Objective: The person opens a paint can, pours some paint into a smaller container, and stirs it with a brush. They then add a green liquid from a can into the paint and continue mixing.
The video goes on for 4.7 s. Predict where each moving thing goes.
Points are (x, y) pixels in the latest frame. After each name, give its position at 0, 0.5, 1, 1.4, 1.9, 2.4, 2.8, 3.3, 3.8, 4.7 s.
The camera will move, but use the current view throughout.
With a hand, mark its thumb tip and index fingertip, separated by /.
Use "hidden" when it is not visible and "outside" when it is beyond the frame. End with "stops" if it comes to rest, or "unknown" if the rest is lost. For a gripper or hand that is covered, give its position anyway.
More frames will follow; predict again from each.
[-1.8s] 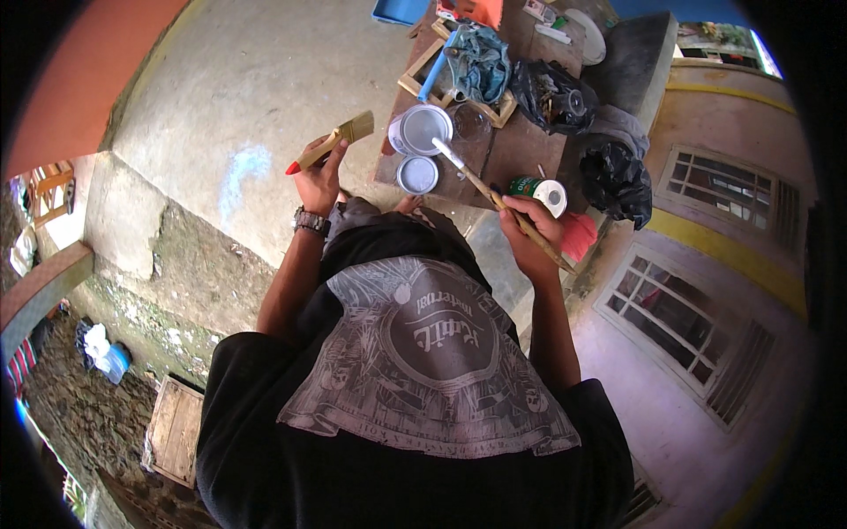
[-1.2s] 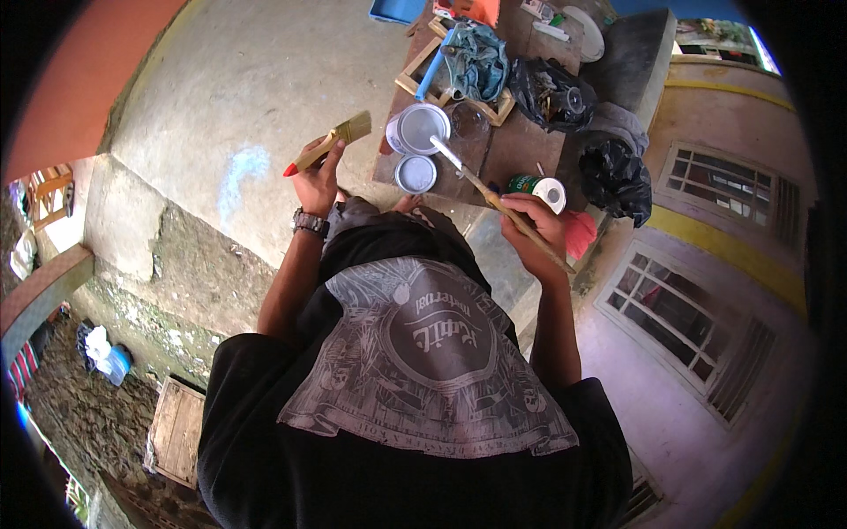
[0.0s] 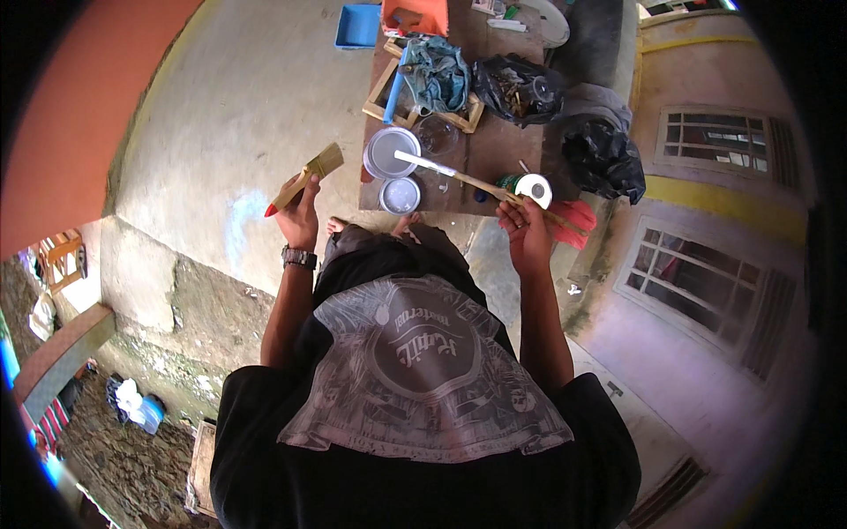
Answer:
flat paintbrush with red-tipped wooden handle: (304, 179) (300, 184) (290, 196) (288, 203) (280, 205) (293, 198) (287, 207) (286, 209) (288, 206) (283, 238)
long wooden stirring stick with white tip: (490, 189) (481, 171) (455, 175) (488, 141) (473, 151) (508, 171) (481, 142) (486, 154) (489, 119) (437, 85)
left hand: (314, 178)/(306, 176) (306, 182)/(297, 179) (297, 195)/(286, 191) (293, 202)/(284, 199) (286, 205)/(276, 201) (300, 200)/(289, 195) (294, 205)/(284, 203) (293, 207)/(284, 205) (293, 207)/(286, 204) (288, 232)/(278, 229)
right hand: (528, 202)/(520, 197) (523, 202)/(511, 202) (494, 203)/(480, 204) (510, 181)/(496, 177) (498, 192)/(480, 187) (516, 169)/(506, 169) (486, 136)/(478, 143) (486, 147)/(479, 152) (485, 115)/(485, 114) (466, 128)/(476, 121)

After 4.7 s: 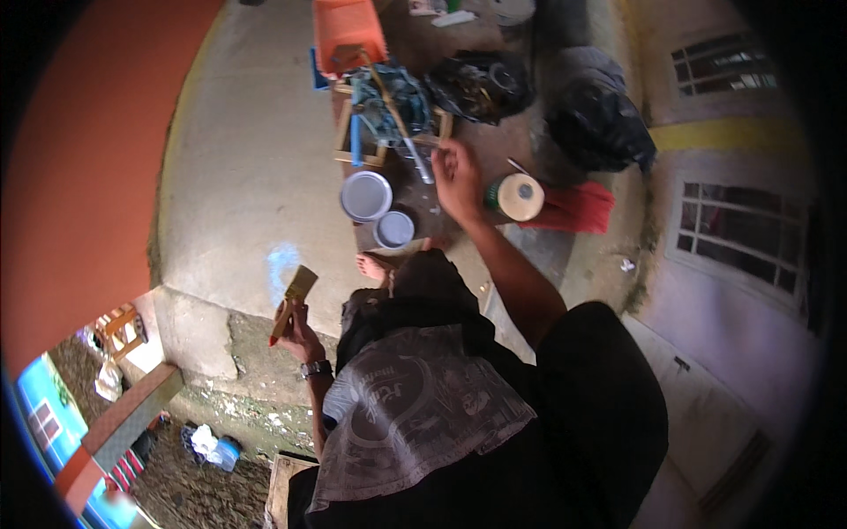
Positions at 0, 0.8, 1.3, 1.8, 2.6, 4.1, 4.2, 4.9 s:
flat paintbrush with red-tipped wooden handle: (291, 304) (321, 216) (334, 194) (342, 188) (344, 188) (347, 206) (346, 206) (336, 207)
green and white metal can: (515, 197) (515, 194) (435, 234) (420, 239) (429, 240) (434, 248) (434, 249) (497, 186)
left hand: (293, 300)/(287, 296) (314, 218)/(318, 213) (335, 195)/(334, 192) (345, 189)/(348, 188) (350, 192)/(351, 190) (351, 209)/(347, 202) (351, 209)/(348, 201) (341, 207)/(335, 200)
right hand: (435, 157)/(445, 145) (498, 212)/(533, 184) (441, 254)/(440, 197) (407, 241)/(414, 200) (413, 246)/(426, 202) (424, 258)/(435, 206) (426, 258)/(436, 206) (482, 204)/(528, 175)

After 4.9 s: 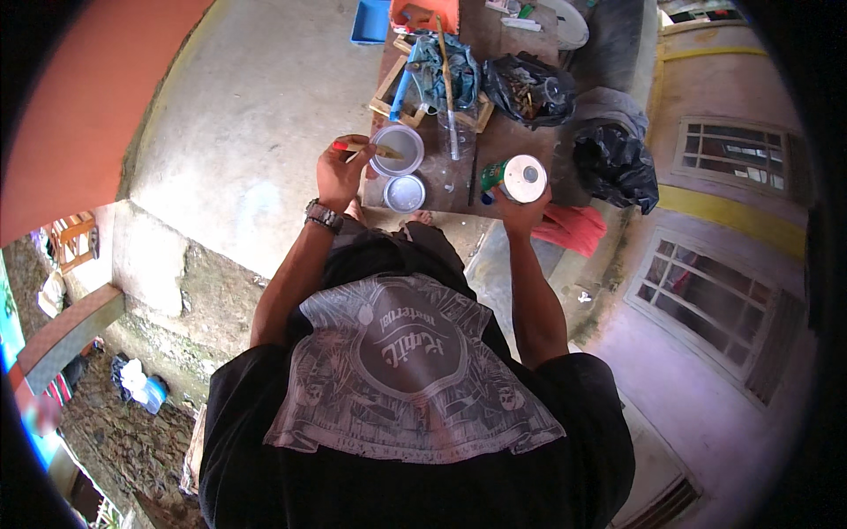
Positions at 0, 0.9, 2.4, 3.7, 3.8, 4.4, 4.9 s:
flat paintbrush with red-tipped wooden handle: (367, 148) (406, 164) (413, 146) (409, 157) (411, 159) (412, 146) (374, 124)
open white paint can: (396, 151) (396, 151) (396, 151) (395, 153) (395, 153) (394, 149) (344, 136)
left hand: (372, 149)/(367, 141) (411, 173)/(407, 158) (304, 265)/(299, 267) (396, 189)/(390, 134) (396, 187)/(394, 134) (397, 183)/(391, 132) (373, 171)/(340, 117)
right hand: (496, 191)/(545, 178) (408, 195)/(417, 159) (408, 150)/(412, 144) (407, 161)/(414, 153) (410, 163)/(417, 156) (415, 155)/(425, 145) (375, 117)/(396, 115)

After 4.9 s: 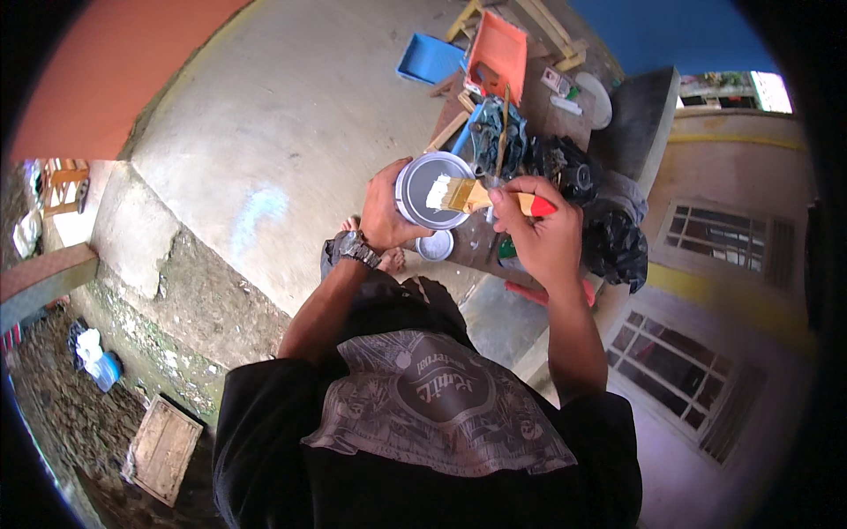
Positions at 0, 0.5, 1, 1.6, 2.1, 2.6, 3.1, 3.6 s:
flat paintbrush with red-tipped wooden handle: (487, 198) (393, 106) (253, 45) outside outside outside outside outside
open white paint can: (434, 190) (331, 134) (241, 97) (253, 33) outside outside outside outside
left hand: (438, 225)/(417, 164) (356, 174)/(306, 117) (265, 140)/(234, 87) (268, 72)/(248, 29) outside outside outside outside
right hand: (495, 195)/(505, 196) (394, 90)/(404, 83) (251, 28)/(264, 26) outside outside outside outside unknown

